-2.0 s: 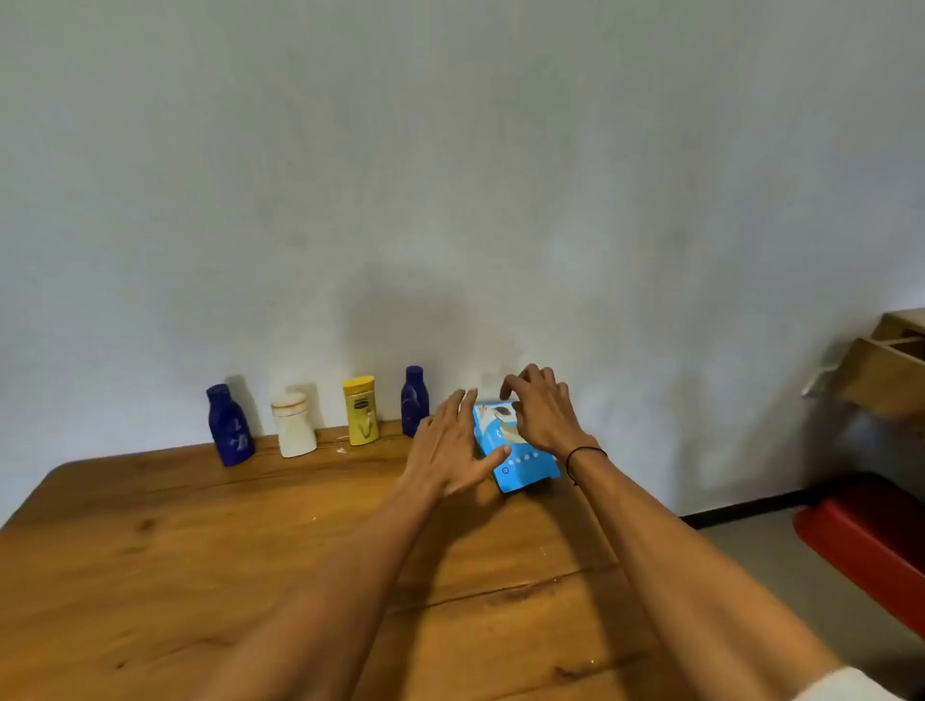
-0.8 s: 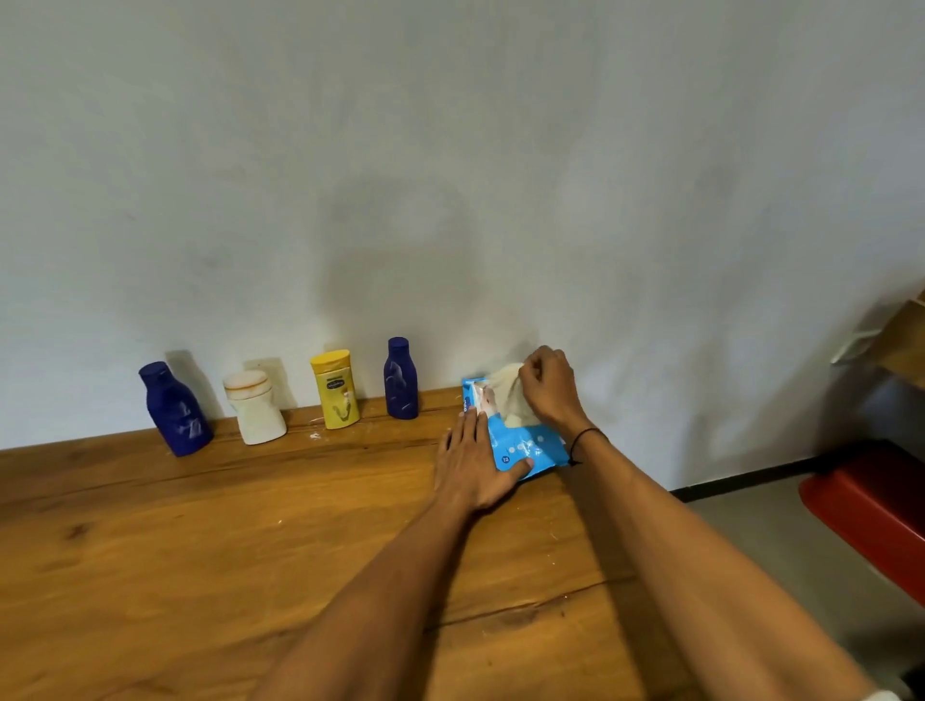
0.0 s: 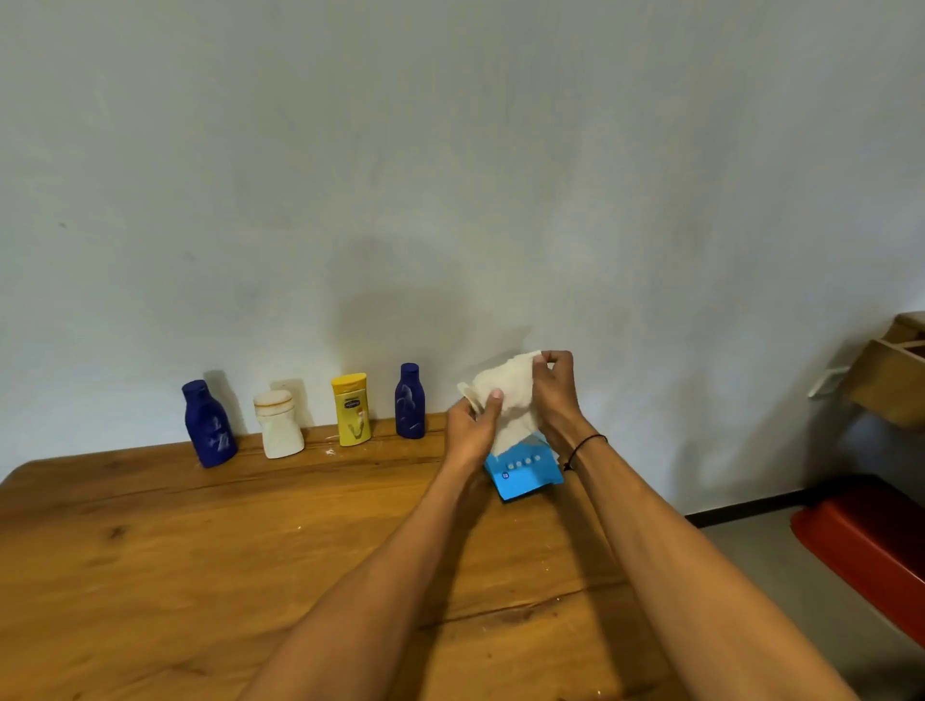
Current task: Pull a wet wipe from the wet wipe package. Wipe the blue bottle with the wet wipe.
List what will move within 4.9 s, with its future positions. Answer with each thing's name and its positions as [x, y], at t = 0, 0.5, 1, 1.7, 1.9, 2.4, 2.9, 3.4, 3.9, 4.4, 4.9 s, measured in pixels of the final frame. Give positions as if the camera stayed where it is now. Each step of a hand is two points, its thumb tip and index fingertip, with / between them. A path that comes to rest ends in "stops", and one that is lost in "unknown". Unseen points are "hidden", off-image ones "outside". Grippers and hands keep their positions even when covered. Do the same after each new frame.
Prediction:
white wet wipe: [510, 397] [471, 468] [453, 464] [479, 442] [473, 434] [396, 441] [372, 480] [371, 520] [373, 533] [382, 510] [364, 586]
dark blue bottle: [409, 402] [409, 402] [409, 402] [410, 405] [415, 424] [378, 490] [364, 525] [353, 540] [343, 535] [373, 539] [363, 520]
left hand: [500, 389]/[497, 394] [486, 432]/[479, 431] [433, 398]/[415, 397] [405, 379]/[420, 364] [407, 384]/[417, 371] [364, 428]/[378, 416] [356, 454]/[375, 450] [354, 464]/[375, 453] [340, 464]/[362, 452] [366, 465]/[386, 446] [362, 464]/[381, 449]
right hand: [539, 359]/[539, 360] [472, 412]/[468, 406] [456, 424]/[464, 420] [481, 396]/[487, 389] [479, 392]/[482, 387] [392, 491]/[386, 454] [370, 542]/[363, 513] [366, 590]/[374, 584] [365, 588]/[360, 570] [373, 490]/[384, 484] [384, 485]/[370, 515]

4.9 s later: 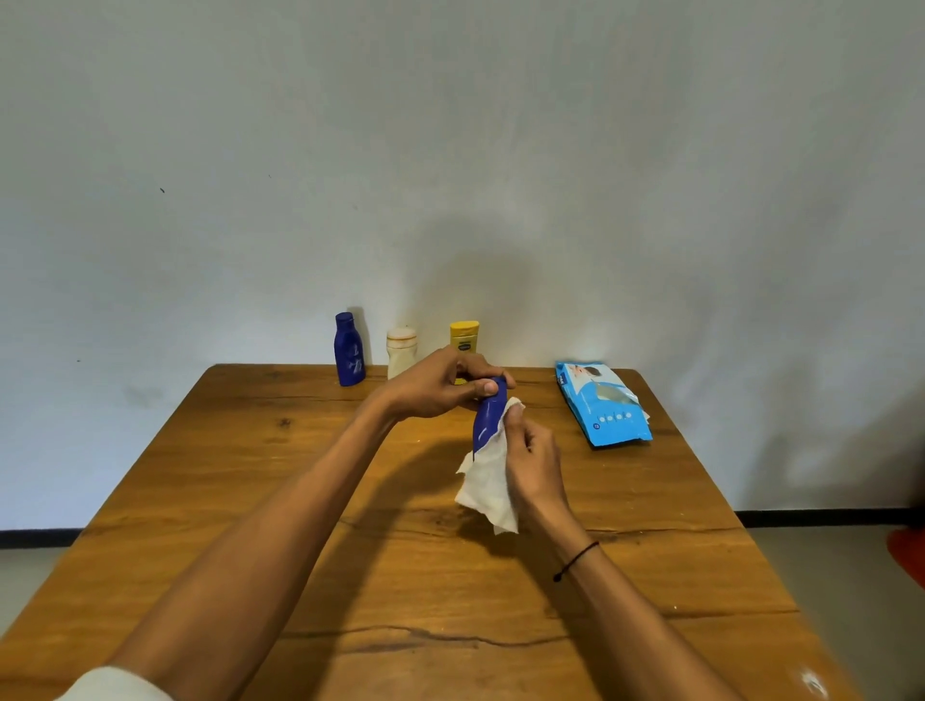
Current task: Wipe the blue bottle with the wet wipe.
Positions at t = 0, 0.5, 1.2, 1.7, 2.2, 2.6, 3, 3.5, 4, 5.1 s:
white wet wipe: [490, 478] [494, 488] [488, 488] [480, 490] [481, 461] [476, 432] [472, 479] [475, 498] [504, 442] [467, 441]
dark blue bottle: [488, 431] [488, 426] [470, 418] [474, 415] [484, 419] [486, 421] [482, 432] [471, 421] [468, 425] [454, 430]
left hand: [494, 385]/[507, 377] [483, 377]/[496, 368] [460, 366]/[472, 357] [460, 364]/[469, 356] [475, 380]/[481, 373] [486, 397]/[492, 389] [480, 409]/[491, 397] [451, 385]/[464, 364] [443, 394]/[444, 393] [453, 423]/[463, 405]
right hand: [512, 403]/[495, 427] [506, 420]/[487, 439] [469, 465]/[479, 448] [463, 454]/[485, 442] [496, 417]/[506, 420] [488, 405]/[485, 423] [476, 417]/[479, 410] [468, 455]/[478, 436] [484, 487]/[502, 437] [453, 451]/[469, 421]

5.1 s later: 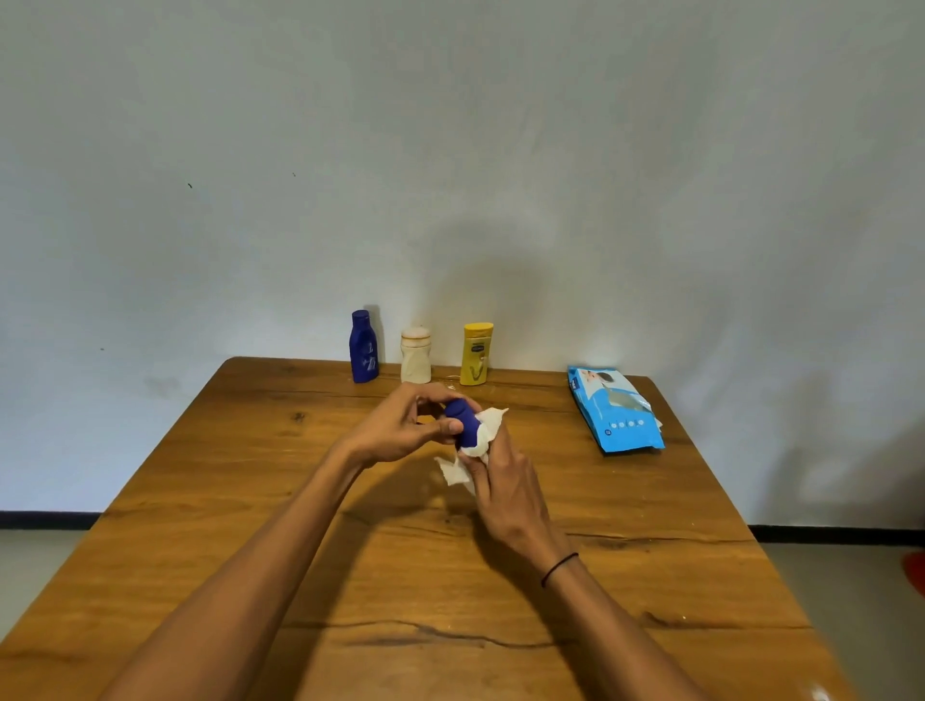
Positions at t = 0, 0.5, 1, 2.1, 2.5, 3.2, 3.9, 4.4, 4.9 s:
white wet wipe: [478, 441] [458, 490] [446, 505] [460, 481] [449, 478] [448, 498] [445, 487] [443, 508] [434, 485]
dark blue bottle: [467, 429] [463, 462] [446, 435] [456, 430] [456, 437] [445, 436] [450, 442] [431, 443] [452, 488]
left hand: [466, 423]/[476, 406] [466, 437]/[480, 422] [427, 400]/[439, 387] [444, 401]/[458, 392] [458, 419]/[470, 407] [428, 396]/[442, 391] [443, 415]/[453, 403] [408, 398]/[423, 395] [436, 424]/[446, 425]
right hand: [465, 450]/[481, 421] [468, 430]/[441, 446] [444, 465]/[452, 460] [448, 442]/[451, 438] [459, 425]/[459, 438] [426, 469]/[446, 442] [437, 432]/[449, 446] [423, 478]/[430, 457] [433, 424]/[419, 437]

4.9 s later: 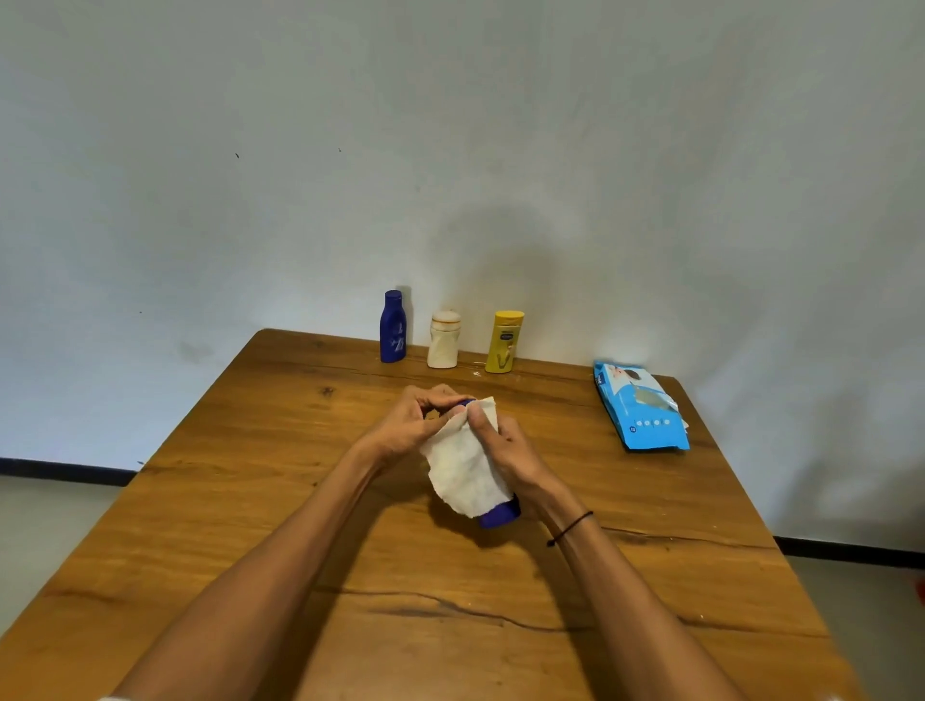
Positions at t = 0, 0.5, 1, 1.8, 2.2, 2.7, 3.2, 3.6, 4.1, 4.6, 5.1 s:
white wet wipe: [464, 465] [462, 476] [470, 487] [491, 460] [486, 441] [448, 468] [465, 494] [479, 432] [486, 446] [483, 457] [465, 435]
dark blue bottle: [481, 470] [453, 418] [451, 421] [470, 425] [460, 422] [470, 447] [481, 473] [481, 446] [465, 452] [461, 457] [445, 463]
left hand: [470, 406]/[478, 409] [430, 374]/[439, 376] [430, 375]/[440, 379] [434, 415]/[434, 401] [430, 403]/[433, 407] [461, 395]/[450, 432] [480, 397]/[455, 443] [456, 467]/[471, 471] [487, 488]/[469, 441] [482, 492]/[455, 447] [464, 437]/[461, 455]
right hand: [468, 406]/[451, 418] [460, 434]/[455, 446] [451, 453]/[458, 444] [522, 413]/[513, 417] [465, 451]/[494, 425] [448, 423]/[461, 402] [442, 435]/[447, 428] [510, 390]/[507, 387] [503, 401]/[495, 403] [506, 403]/[521, 441] [475, 446]/[473, 416]

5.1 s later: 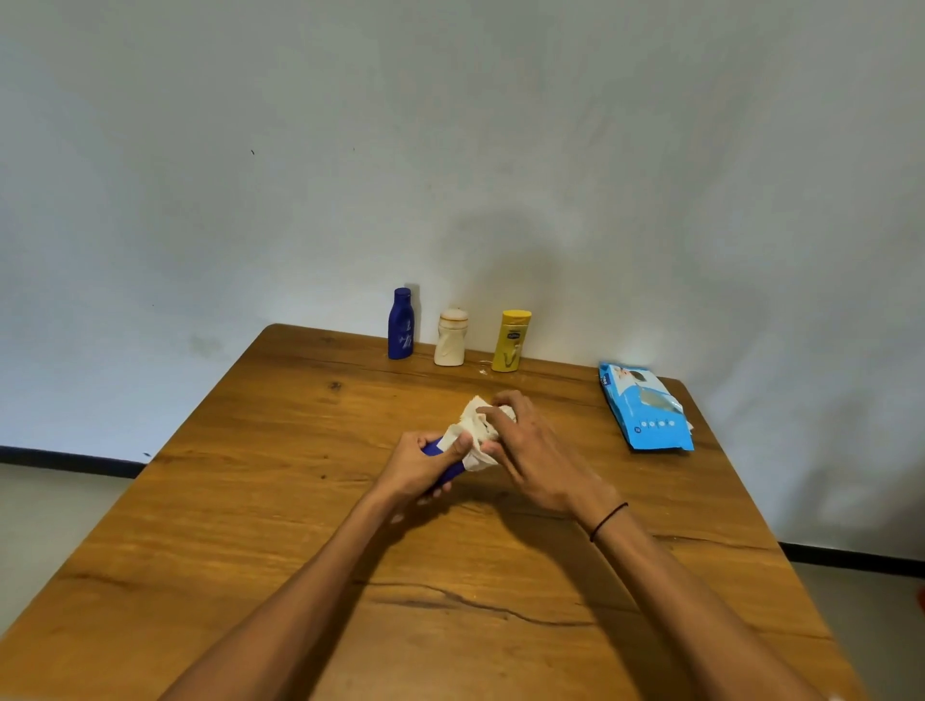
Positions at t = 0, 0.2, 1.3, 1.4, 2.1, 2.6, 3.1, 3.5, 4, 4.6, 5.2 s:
white wet wipe: [473, 431] [466, 444] [522, 397] [479, 397] [472, 429] [462, 453] [473, 442] [497, 394] [490, 407] [485, 434] [500, 440]
dark blue bottle: [452, 458] [453, 455] [462, 425] [462, 422] [471, 421] [475, 423] [476, 431] [481, 444] [479, 446] [485, 455] [496, 455]
left hand: [472, 432]/[467, 451] [477, 440]/[468, 455] [463, 429]/[462, 426] [468, 428]/[469, 420] [464, 430]/[471, 417] [462, 427]/[479, 436] [457, 426]/[479, 430] [457, 432]/[494, 445] [471, 445]/[499, 451] [466, 437]/[492, 448] [473, 435]/[496, 424]
right hand: [482, 441]/[480, 412] [478, 465]/[461, 423] [537, 408]/[539, 385] [478, 416]/[478, 386] [458, 452]/[474, 424] [459, 468]/[467, 441] [471, 459]/[475, 444] [501, 412]/[506, 391] [495, 426]/[494, 405] [490, 458]/[491, 430] [508, 456]/[502, 435]

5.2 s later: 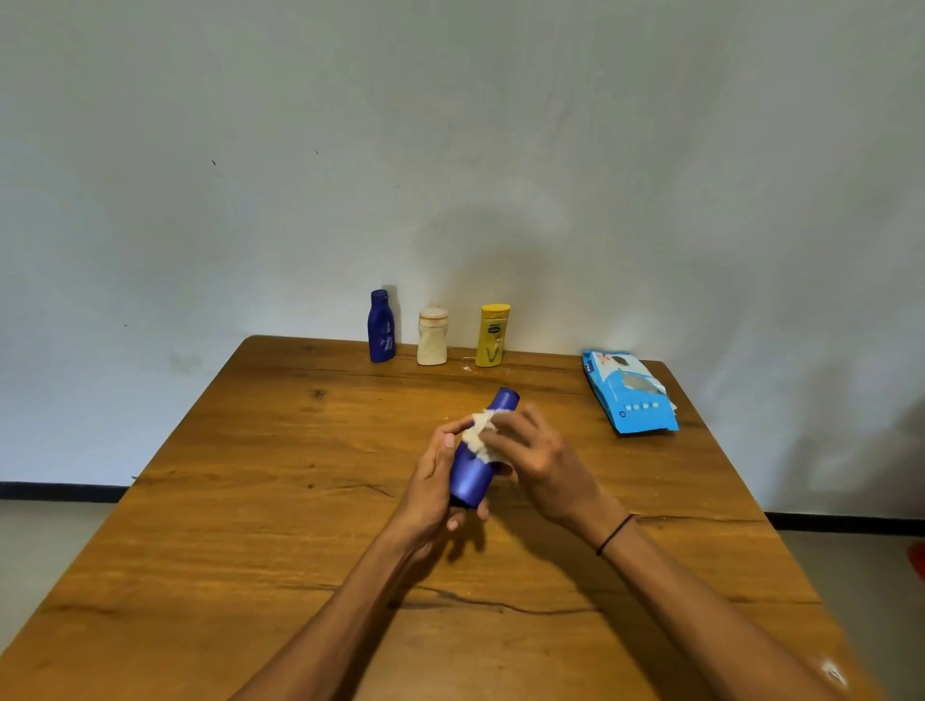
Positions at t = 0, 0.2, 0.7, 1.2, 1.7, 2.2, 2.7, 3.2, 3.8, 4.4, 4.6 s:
white wet wipe: [483, 435] [484, 425] [489, 409] [454, 464] [447, 434] [479, 398] [485, 394] [477, 405] [446, 437] [442, 472] [463, 420]
dark blue bottle: [480, 451] [478, 440] [476, 435] [485, 423] [458, 428] [474, 446] [477, 441] [474, 441] [462, 418] [455, 423] [462, 438]
left hand: [456, 433]/[479, 420] [455, 424]/[475, 410] [450, 422]/[479, 418] [450, 416]/[493, 446] [441, 422]/[470, 430] [458, 425]/[484, 437] [458, 425]/[488, 426] [456, 423]/[483, 435] [441, 402]/[484, 412] [440, 410]/[486, 419] [447, 422]/[478, 426]
right hand: [492, 451]/[485, 431] [482, 448]/[485, 422] [505, 419]/[494, 396] [463, 477]/[453, 460] [457, 460]/[447, 437] [490, 419]/[480, 394] [504, 405]/[488, 388] [499, 418]/[482, 399] [460, 447]/[449, 428] [460, 479]/[445, 465] [481, 427]/[469, 411]

